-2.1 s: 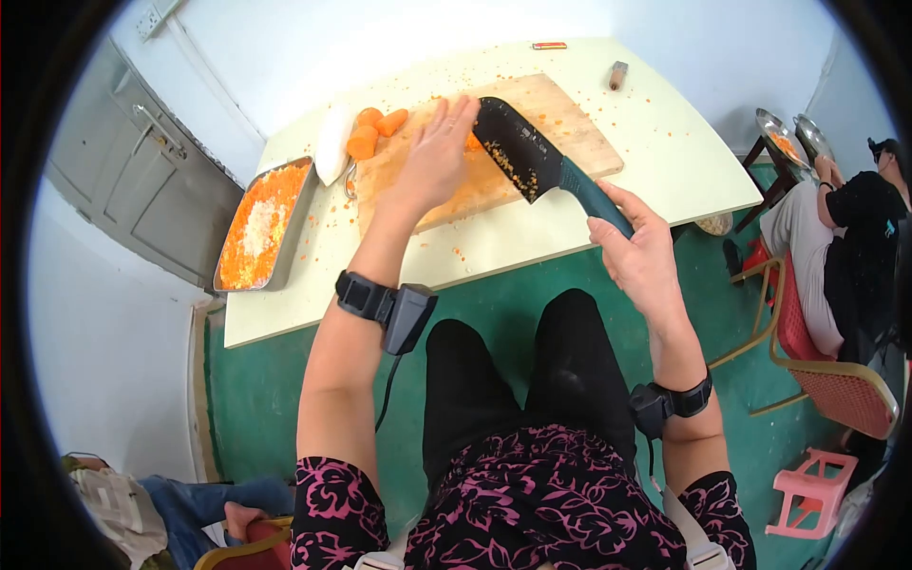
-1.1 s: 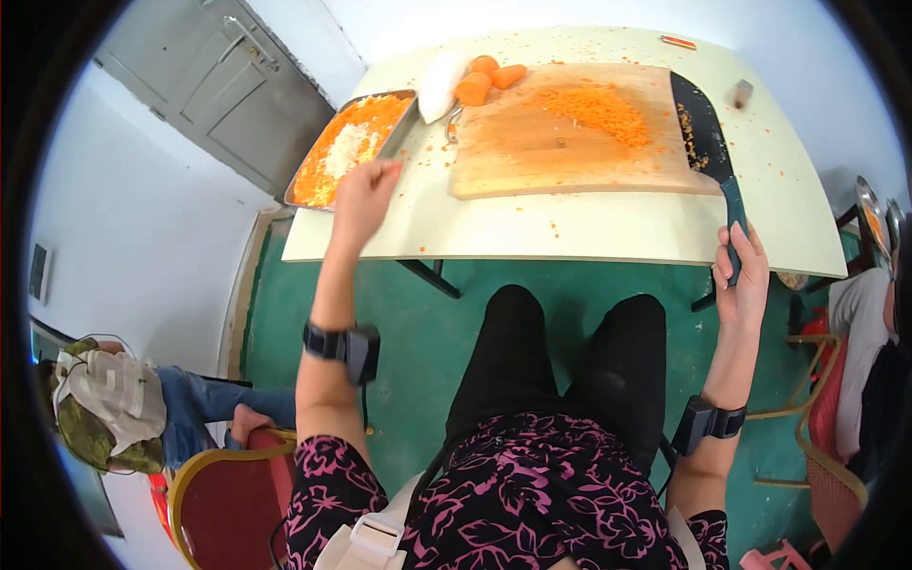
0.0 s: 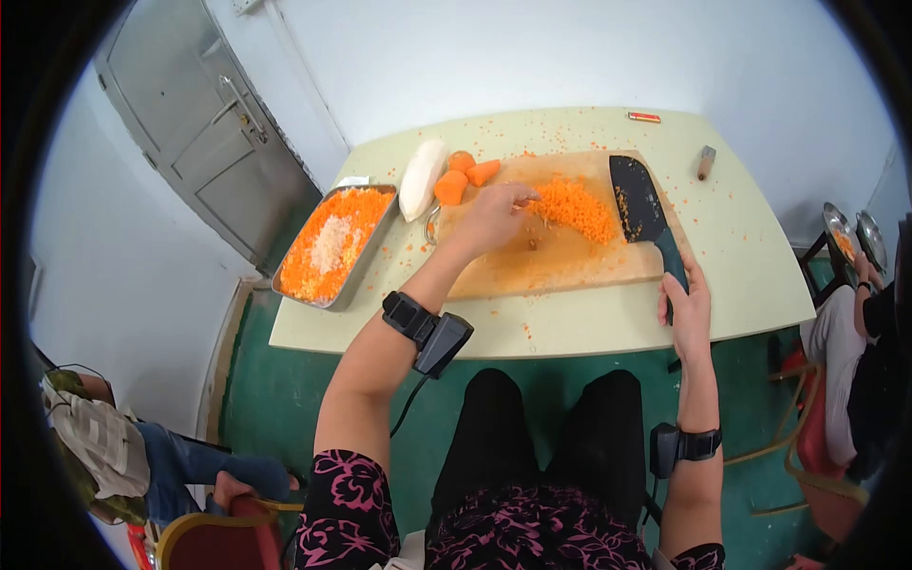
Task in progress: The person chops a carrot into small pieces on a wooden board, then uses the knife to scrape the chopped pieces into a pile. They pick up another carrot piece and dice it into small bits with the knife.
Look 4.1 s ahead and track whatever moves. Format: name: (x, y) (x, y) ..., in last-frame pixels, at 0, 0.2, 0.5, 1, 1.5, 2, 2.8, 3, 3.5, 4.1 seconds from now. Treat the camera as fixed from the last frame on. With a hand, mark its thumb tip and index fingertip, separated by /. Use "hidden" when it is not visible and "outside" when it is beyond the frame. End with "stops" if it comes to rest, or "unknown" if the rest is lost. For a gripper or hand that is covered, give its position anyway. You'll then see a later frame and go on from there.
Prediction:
black cleaver with teal handle: (646, 219) (646, 218) (642, 219) (644, 218) (640, 225) (581, 196) (549, 226) (549, 228) (543, 224) (538, 222)
thick carrot chunk: (450, 187) (455, 184) (462, 181) (514, 240) (518, 244) (518, 244) (528, 248) stops
left hand: (528, 210)/(532, 203) (475, 171)/(471, 165) (468, 185)/(452, 182) (515, 251)/(501, 230) (514, 247)/(511, 235) (515, 251)/(516, 239) (517, 249)/(526, 234) stops
right hand: (666, 277)/(674, 251) (668, 275)/(674, 250) (669, 275)/(675, 252) (670, 275)/(680, 249) (671, 268)/(663, 264) (617, 234)/(619, 222) (595, 274)/(578, 227) (591, 270)/(571, 224) (573, 254)/(583, 245) (569, 244)/(573, 240)

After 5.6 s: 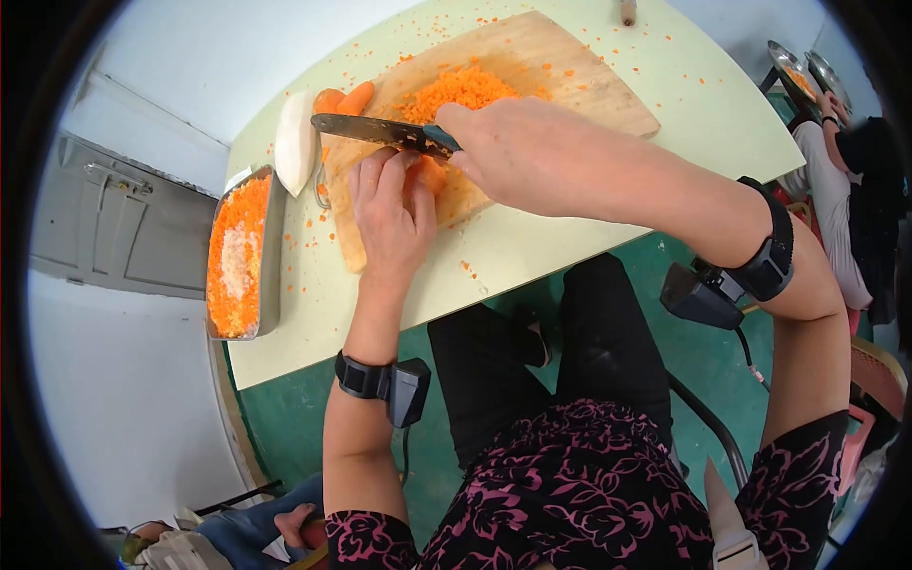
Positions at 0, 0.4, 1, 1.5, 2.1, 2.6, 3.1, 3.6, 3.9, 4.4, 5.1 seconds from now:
black cleaver with teal handle: (408, 137) (403, 136) (403, 138) (418, 140) (403, 141) (404, 139) (398, 142) (400, 143) (420, 149) (412, 148) (423, 150)
right hand: (461, 162)/(475, 144) (467, 155)/(481, 151) (458, 147)/(465, 151) (470, 151)/(473, 152) (456, 159)/(476, 146) (459, 154)/(478, 151) (458, 150)/(464, 154) (465, 150)/(463, 153) (489, 155)/(488, 157) (475, 163)/(476, 166) (487, 168)/(486, 167)

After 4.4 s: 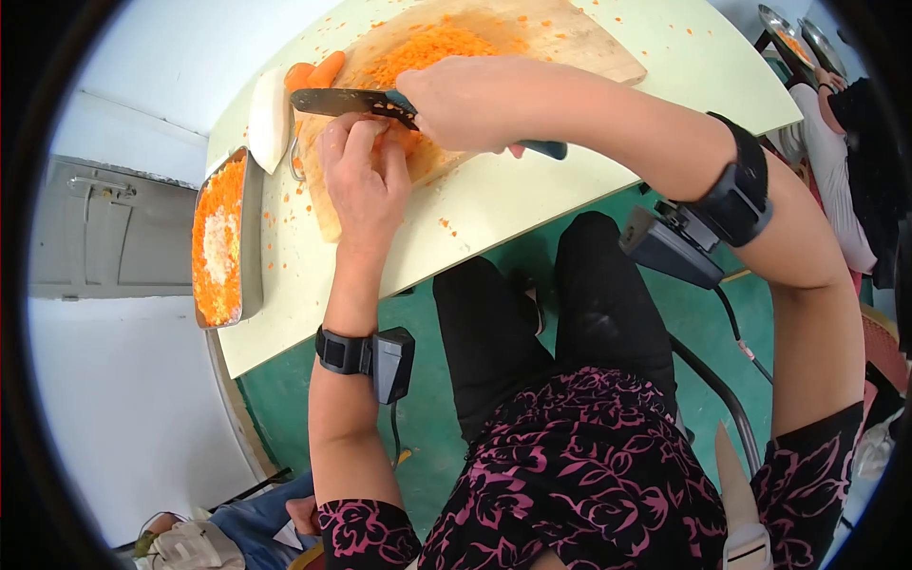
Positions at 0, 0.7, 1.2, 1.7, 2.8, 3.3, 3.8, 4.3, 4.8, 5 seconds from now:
black cleaver with teal handle: (376, 104) (388, 106) (387, 84) (356, 93) (366, 99) (391, 102) (367, 98) (366, 102) (367, 112) (400, 111)
thick carrot chunk: (398, 141) (395, 139) (381, 131) (387, 131) (398, 132) (390, 138) (391, 133) (392, 136) stops
right hand: (444, 113)/(447, 117) (457, 117)/(458, 118) (430, 93)/(444, 89) (415, 106)/(434, 93) (424, 106)/(446, 98) (437, 109)/(456, 113) (427, 113)/(448, 101) (424, 110)/(437, 107) (430, 116)/(434, 118) (455, 114)/(466, 113)

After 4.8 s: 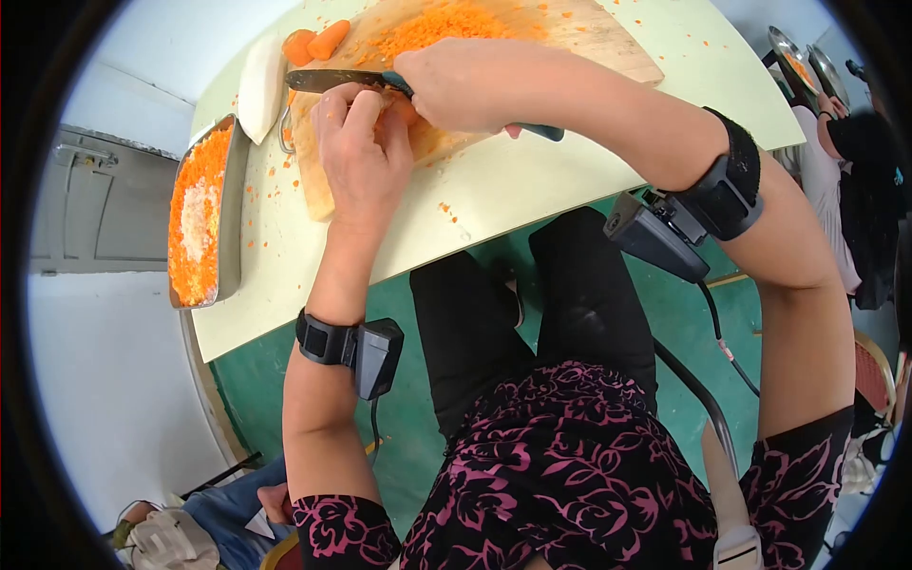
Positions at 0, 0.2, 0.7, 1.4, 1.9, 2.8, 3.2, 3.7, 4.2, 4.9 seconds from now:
black cleaver with teal handle: (375, 81) (413, 83) (378, 71) (381, 73) (362, 71) (399, 90) (385, 55) (375, 73) stops
right hand: (443, 93)/(446, 96) (474, 92)/(483, 93) (440, 91)/(462, 77) (441, 97)/(459, 81) (418, 87)/(440, 85) (456, 105)/(469, 109) (444, 73)/(465, 72) (437, 99)/(464, 88) (434, 102)/(460, 99) (431, 94)/(456, 84)

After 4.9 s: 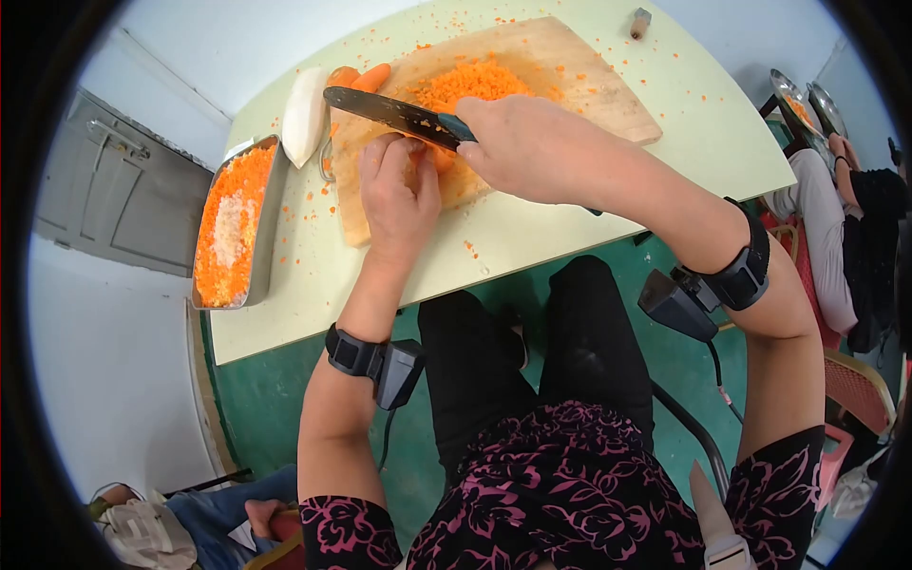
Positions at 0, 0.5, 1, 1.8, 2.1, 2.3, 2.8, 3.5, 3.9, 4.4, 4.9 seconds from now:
black cleaver with teal handle: (420, 123) (423, 126) (432, 130) (413, 133) (417, 104) (412, 125) (420, 133) (422, 132) (432, 132) (418, 119) (449, 143)
thick carrot chunk: (430, 161) (431, 160) (434, 162) (427, 168) (424, 161) (427, 161) (430, 159) (433, 163) (445, 165) stops
right hand: (469, 147)/(488, 140) (477, 153)/(496, 150) (490, 152)/(504, 153) (460, 156)/(474, 160) (465, 129)/(487, 130) (458, 151)/(480, 139) (468, 166)/(490, 153) (472, 157)/(487, 155) (477, 158)/(490, 159) (466, 143)/(478, 144) (493, 170)/(507, 164)

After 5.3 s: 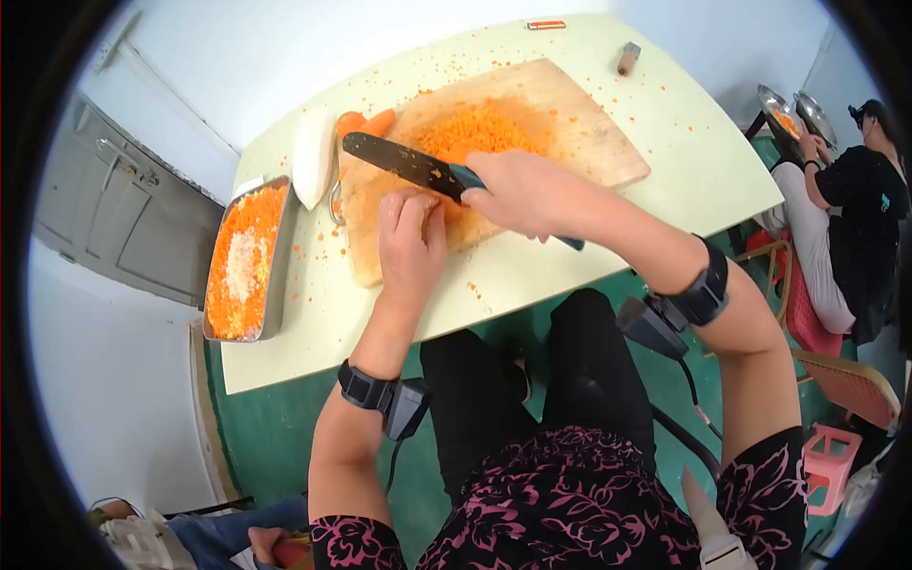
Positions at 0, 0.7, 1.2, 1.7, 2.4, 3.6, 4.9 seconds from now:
black cleaver with teal handle: (435, 174) (438, 185) (445, 185) (443, 186) (447, 191) (444, 187) (434, 192)
right hand: (473, 195)/(492, 194) (486, 213)/(505, 199) (491, 215)/(507, 199) (494, 213)/(510, 201) (500, 213)/(510, 214) (486, 215)/(502, 199) (479, 214)/(492, 215)

